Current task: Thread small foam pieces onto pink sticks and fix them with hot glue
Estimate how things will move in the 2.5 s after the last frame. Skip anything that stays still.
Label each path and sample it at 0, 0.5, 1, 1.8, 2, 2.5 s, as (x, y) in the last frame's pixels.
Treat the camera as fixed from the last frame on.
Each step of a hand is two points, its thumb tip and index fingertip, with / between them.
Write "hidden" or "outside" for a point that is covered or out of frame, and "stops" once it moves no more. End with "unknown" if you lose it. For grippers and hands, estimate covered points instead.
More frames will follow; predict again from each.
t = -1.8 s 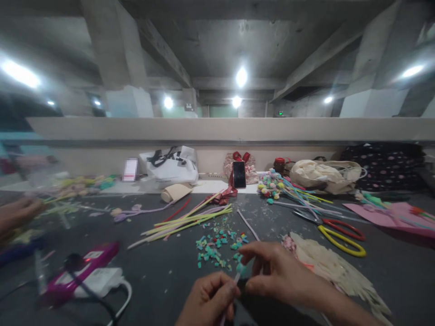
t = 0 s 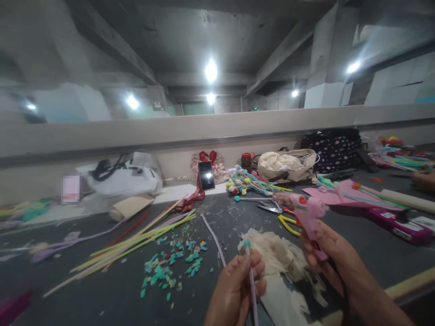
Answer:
pink stick with teal foam tip: (251, 273) (224, 274) (193, 302) (198, 304) (198, 304) (196, 307)
pink hot glue gun: (307, 211) hidden hidden outside outside outside
left hand: (250, 256)/(256, 262) (223, 258)/(226, 269) (193, 287)/(199, 303) (196, 291)/(201, 310) stops

